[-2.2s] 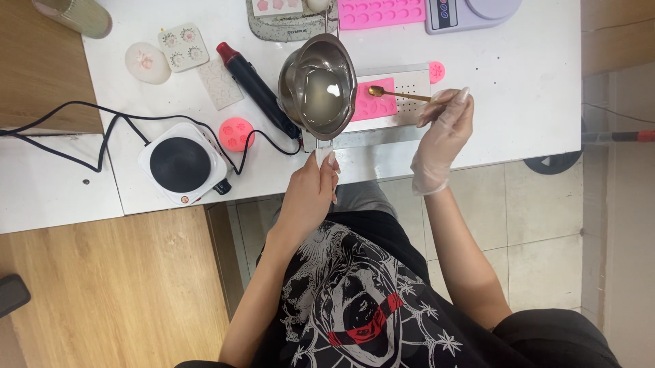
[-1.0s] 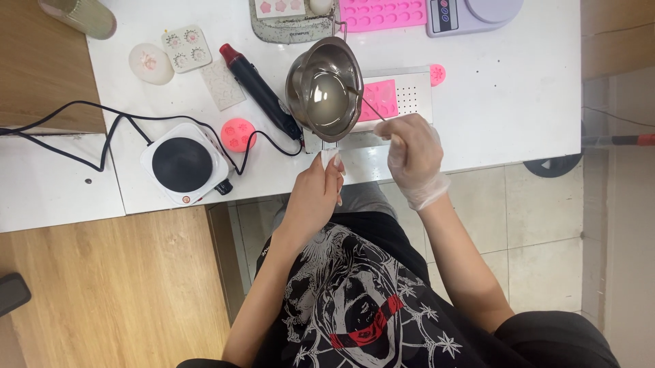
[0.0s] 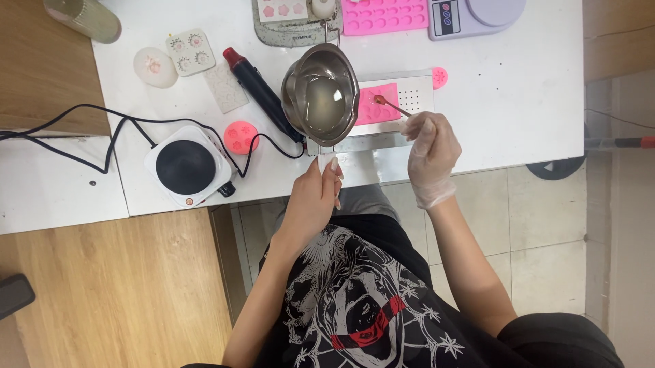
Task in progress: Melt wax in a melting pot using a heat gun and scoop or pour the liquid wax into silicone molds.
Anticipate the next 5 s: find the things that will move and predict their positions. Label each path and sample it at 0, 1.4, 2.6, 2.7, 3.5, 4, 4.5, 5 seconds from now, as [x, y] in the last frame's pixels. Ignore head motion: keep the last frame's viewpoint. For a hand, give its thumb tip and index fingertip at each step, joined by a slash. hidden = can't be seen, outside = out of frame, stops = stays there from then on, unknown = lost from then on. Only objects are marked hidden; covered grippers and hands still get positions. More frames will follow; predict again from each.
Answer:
small gold spoon: [399, 110] [391, 103] [388, 106] [388, 107] [386, 112] [396, 105] stops
right hand: [427, 117]/[416, 120] [410, 112]/[402, 117] [396, 112]/[394, 119] [393, 113]/[392, 119] [384, 121]/[388, 123] [403, 121]/[403, 122] [413, 119]/[409, 120] [412, 118]/[408, 118]

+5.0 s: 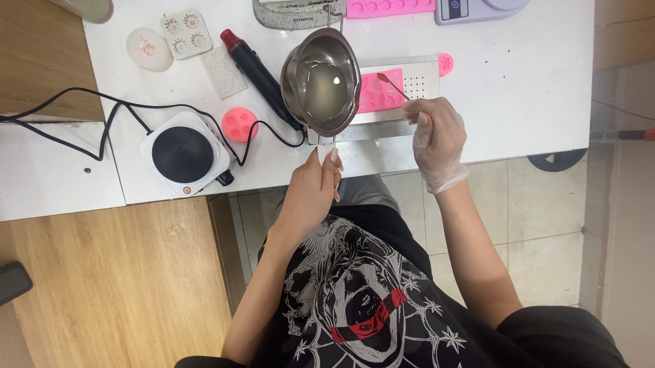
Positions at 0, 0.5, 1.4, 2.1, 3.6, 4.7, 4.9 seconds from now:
steel melting pot with white handle: [321, 85] [323, 88] [329, 131] [322, 118] [309, 118] stops
small gold spoon: [402, 94] [416, 89] [384, 132] [399, 113] [405, 94] [400, 95] [396, 97]
left hand: [334, 151]/[336, 170] [334, 154]/[337, 173] [339, 195]/[344, 209] [338, 180]/[341, 196] [326, 178]/[331, 194] stops
right hand: [419, 109]/[415, 109] [457, 104]/[435, 102] [437, 136]/[409, 140] [463, 107]/[431, 117] [463, 95]/[434, 102] [441, 98]/[418, 105] [432, 100]/[411, 106]

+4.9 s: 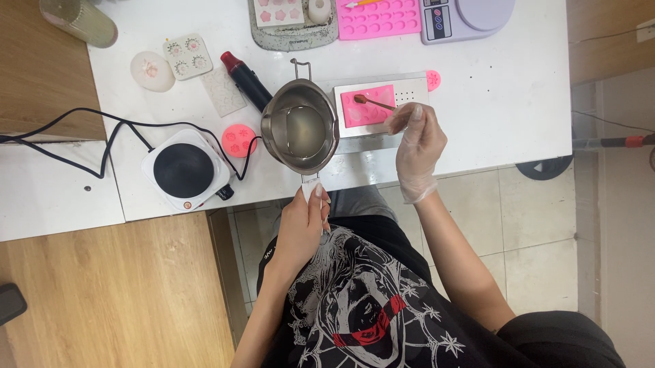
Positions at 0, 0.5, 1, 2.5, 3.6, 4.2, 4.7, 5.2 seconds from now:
right hand: [418, 108]/[400, 115] [415, 109]/[398, 116] [414, 109]/[397, 115] [431, 97]/[415, 111] [421, 95]/[409, 111] [419, 94]/[406, 107] [421, 95]/[408, 110] [422, 90]/[409, 107]

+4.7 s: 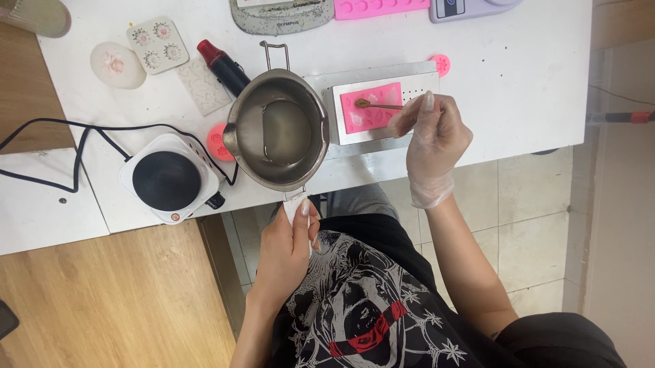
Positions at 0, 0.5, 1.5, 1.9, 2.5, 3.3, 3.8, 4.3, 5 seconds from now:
small gold spoon: [391, 106] [393, 102] [396, 99] [401, 99] [387, 113] [390, 110] [390, 108] [389, 110] [403, 112]
right hand: [430, 96]/[414, 110] [432, 90]/[415, 106] [439, 88]/[421, 103] [440, 97]/[424, 105] [397, 116]/[398, 126] [398, 122]/[402, 124] [399, 118]/[403, 125] [393, 112]/[395, 122] [464, 124]/[435, 121]

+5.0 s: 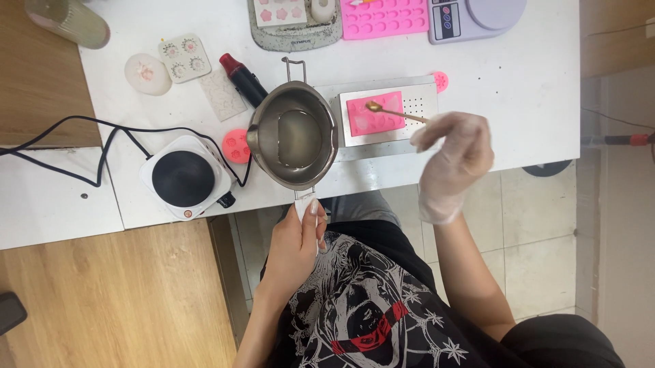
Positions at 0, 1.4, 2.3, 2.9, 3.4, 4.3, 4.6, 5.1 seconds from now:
steel melting pot with white handle: [294, 138] [309, 139] [303, 131] [301, 132] [301, 132] [301, 133] [301, 132] [316, 125]
small gold spoon: [405, 116] [376, 150] [409, 119] [403, 121] [402, 119] [405, 114] [402, 116] [379, 131]
left hand: [313, 205]/[321, 219] [327, 206]/[331, 222] [321, 193]/[327, 209] [320, 193]/[325, 208] [320, 194]/[325, 210] [319, 195]/[324, 212] [319, 193]/[324, 209] [329, 188]/[332, 204]
right hand: [460, 124]/[435, 125] [440, 146]/[407, 151] [465, 122]/[435, 127] [442, 122]/[420, 128] [435, 119]/[416, 125] [431, 112]/[415, 121] [431, 114]/[414, 122] [428, 127]/[403, 134]

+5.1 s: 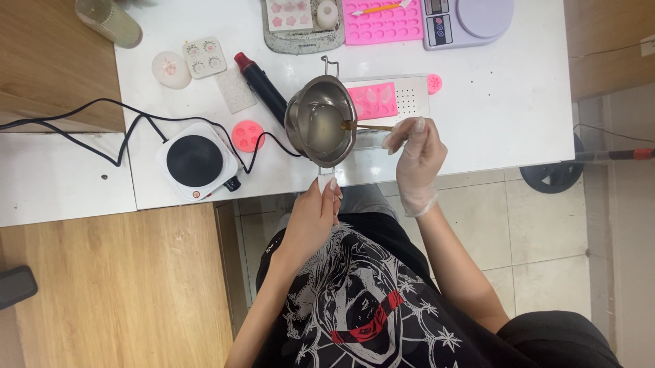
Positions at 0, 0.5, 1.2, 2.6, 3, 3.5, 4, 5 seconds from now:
small gold spoon: [378, 128] [377, 129] [416, 110] [403, 113] [404, 113] [402, 115] [405, 111] [403, 110]
right hand: [422, 122]/[400, 132] [425, 120]/[401, 132] [473, 110]/[445, 117] [426, 111]/[414, 121] [427, 110]/[416, 120] [422, 110]/[412, 121] [424, 108]/[413, 118] [417, 108]/[409, 115]

